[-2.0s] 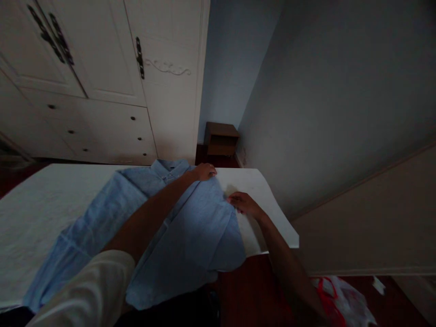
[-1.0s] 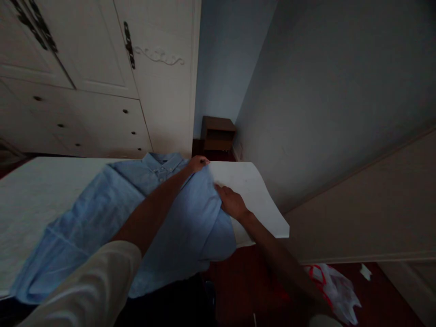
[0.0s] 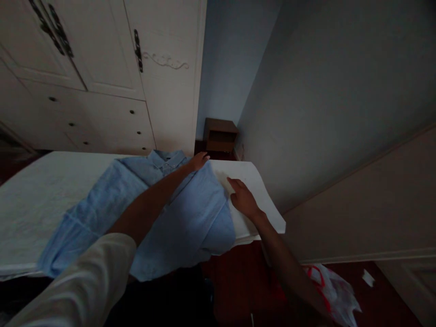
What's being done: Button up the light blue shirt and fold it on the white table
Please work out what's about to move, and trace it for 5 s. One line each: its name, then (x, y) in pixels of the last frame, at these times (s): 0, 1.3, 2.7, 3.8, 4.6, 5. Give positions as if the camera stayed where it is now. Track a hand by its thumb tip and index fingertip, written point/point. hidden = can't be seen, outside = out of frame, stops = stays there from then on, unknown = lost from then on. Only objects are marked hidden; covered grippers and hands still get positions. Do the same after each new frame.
light blue shirt: (155, 215) (151, 231) (155, 248) (155, 238) (153, 237) (153, 235)
left hand: (209, 157)/(209, 155) (75, 287)/(75, 283) outside outside/(69, 326) (136, 267)/(147, 270) (146, 274)/(146, 273)
right hand: (233, 194)/(225, 178) (215, 231)/(214, 221) (233, 278)/(239, 279) (203, 271)/(208, 252) (198, 286)/(196, 278) (198, 267)/(201, 253)

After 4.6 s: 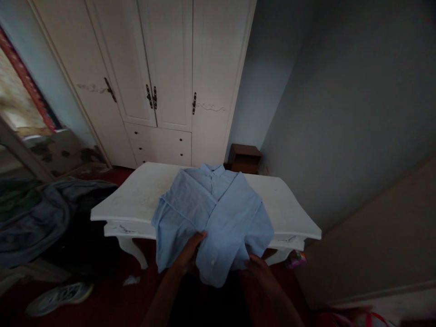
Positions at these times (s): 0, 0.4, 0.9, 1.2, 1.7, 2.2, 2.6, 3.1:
left hand: (205, 232)/(208, 241) (209, 241)/(206, 244) (209, 239)/(209, 241) (210, 235)/(211, 234) (205, 243)/(207, 239) (213, 253)/(220, 256) (216, 257)/(226, 260) (205, 273)/(203, 272)
right hand: (246, 261)/(241, 259) (246, 243)/(245, 239) (257, 205)/(254, 208) (251, 190)/(250, 190) (255, 190)/(253, 191) (255, 191)/(253, 191) (255, 191)/(253, 191) (252, 189)/(254, 188)

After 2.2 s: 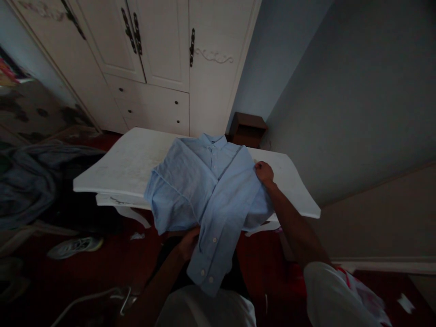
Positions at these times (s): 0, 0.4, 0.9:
left hand: (210, 228)/(217, 230) (213, 232)/(223, 233) (202, 243)/(200, 240)

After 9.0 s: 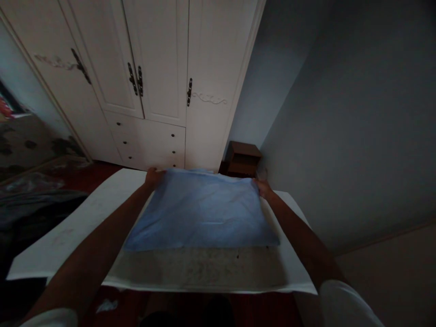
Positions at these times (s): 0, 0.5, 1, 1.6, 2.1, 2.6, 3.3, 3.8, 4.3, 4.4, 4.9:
light blue shirt: (204, 210) (205, 212) (205, 215) (196, 244) (196, 246) (196, 249) (199, 244) (199, 244) (195, 238) stops
right hand: (248, 177)/(247, 183) (263, 215)/(266, 216) (275, 243)/(283, 250) (284, 278)/(291, 285) (280, 263)/(277, 245) (277, 261)/(274, 248) (232, 201)/(227, 197) (227, 197)/(229, 196) (230, 188)/(234, 191) (229, 191)/(234, 192) (244, 193)/(248, 197)

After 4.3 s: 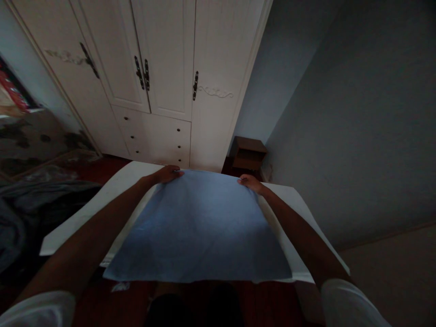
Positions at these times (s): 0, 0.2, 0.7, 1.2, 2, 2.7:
left hand: (184, 174)/(178, 177) (186, 175)/(178, 178) (166, 180)/(156, 183) (166, 170)/(156, 168) (202, 197)/(202, 186) (178, 203)/(170, 190)
right hand: (236, 181)/(239, 184) (234, 184)/(239, 186) (250, 186)/(253, 191) (253, 183)/(253, 186) (229, 200)/(230, 190) (229, 200)/(229, 190)

